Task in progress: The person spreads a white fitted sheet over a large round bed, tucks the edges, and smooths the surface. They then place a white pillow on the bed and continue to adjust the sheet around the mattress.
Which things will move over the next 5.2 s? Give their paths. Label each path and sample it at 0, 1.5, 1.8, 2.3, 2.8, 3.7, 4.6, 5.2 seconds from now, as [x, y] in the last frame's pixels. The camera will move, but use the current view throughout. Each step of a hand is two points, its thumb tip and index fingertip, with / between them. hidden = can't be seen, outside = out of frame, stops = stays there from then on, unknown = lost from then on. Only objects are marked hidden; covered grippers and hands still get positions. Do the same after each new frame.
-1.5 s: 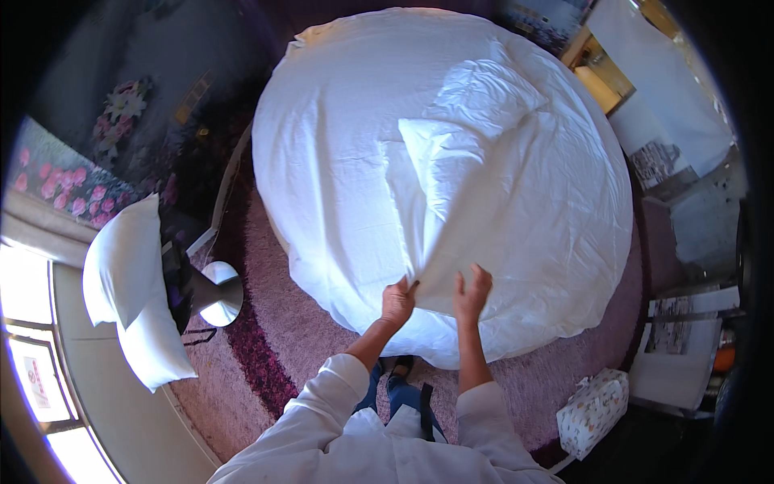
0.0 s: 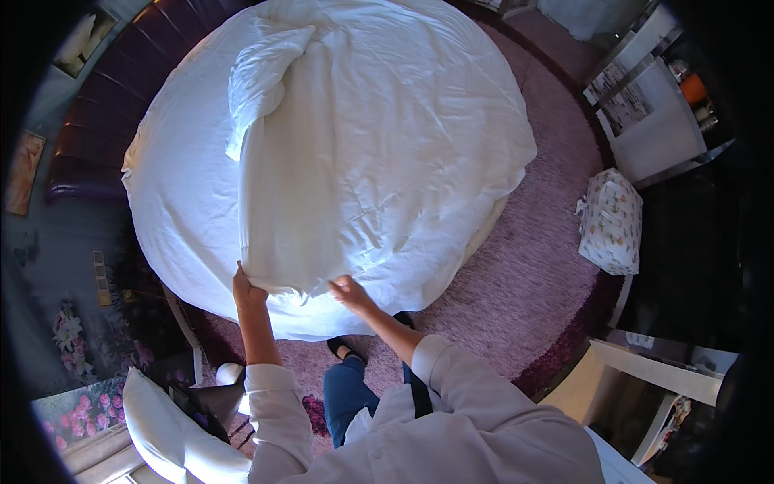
white duvet: [369, 151] [303, 177] [301, 180] [271, 196] [231, 199] [223, 202] [221, 169] [207, 177]
left hand: [241, 262]/[249, 251] [209, 308]/[220, 299] [217, 325]/[224, 315] [274, 347]/[273, 342] [277, 351]/[279, 348] [182, 316]/[185, 308] [191, 349]/[192, 345] [184, 349]/[185, 343]
right hand: [322, 282]/[329, 286] [393, 261]/[396, 255] [423, 259]/[426, 254] [324, 269]/[326, 244] [239, 323]/[243, 316] [238, 369]/[239, 365] [213, 255]/[216, 251] [208, 253]/[209, 243]

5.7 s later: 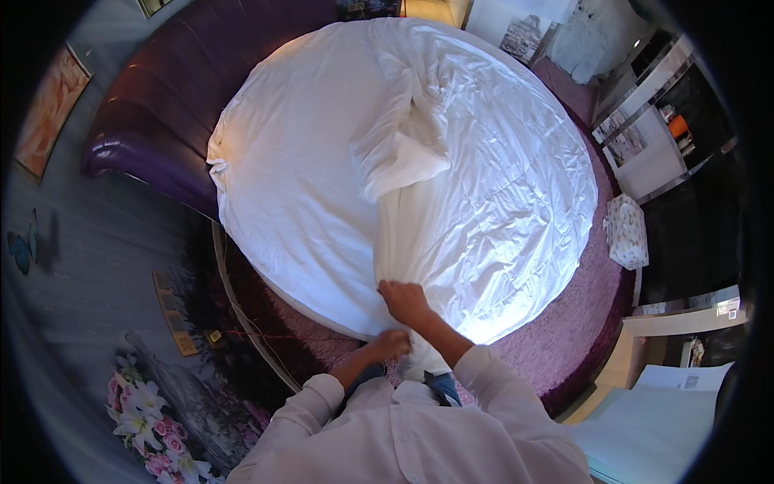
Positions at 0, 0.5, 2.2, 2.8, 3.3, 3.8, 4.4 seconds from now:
white duvet: [472, 181] [478, 182] [454, 183] [442, 185] [417, 174] [443, 161] [428, 153]
left hand: [405, 343]/[405, 344] [394, 242]/[401, 247] [368, 233]/[354, 232] [328, 194]/[326, 189] [291, 191]/[290, 188] [373, 262]/[384, 259] [369, 285]/[375, 266]
right hand: [385, 294]/[385, 290] [407, 332]/[410, 329] [476, 326]/[480, 316] [445, 294]/[443, 287] [369, 302]/[363, 288] [402, 271]/[401, 264] [378, 239]/[373, 225]

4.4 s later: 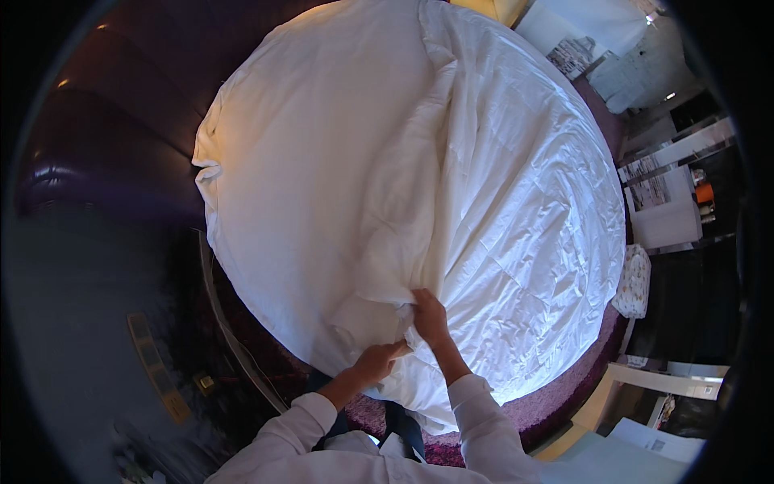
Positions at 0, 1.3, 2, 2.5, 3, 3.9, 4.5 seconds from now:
white duvet: [496, 212] [388, 177] [408, 201] [414, 198] [423, 199] [378, 204] [365, 203]
left hand: [397, 358]/[408, 339] [176, 142]/[166, 116] [278, 250]/[252, 256] [206, 240]/[205, 238] [223, 264]/[216, 257] [281, 286]/[274, 283] [272, 299]/[268, 293]
right hand: [416, 308]/[413, 291] [273, 250]/[267, 240] [361, 346]/[358, 325] [351, 382]/[344, 374] [363, 393]/[359, 386] [387, 393]/[388, 388] [404, 407]/[400, 401]

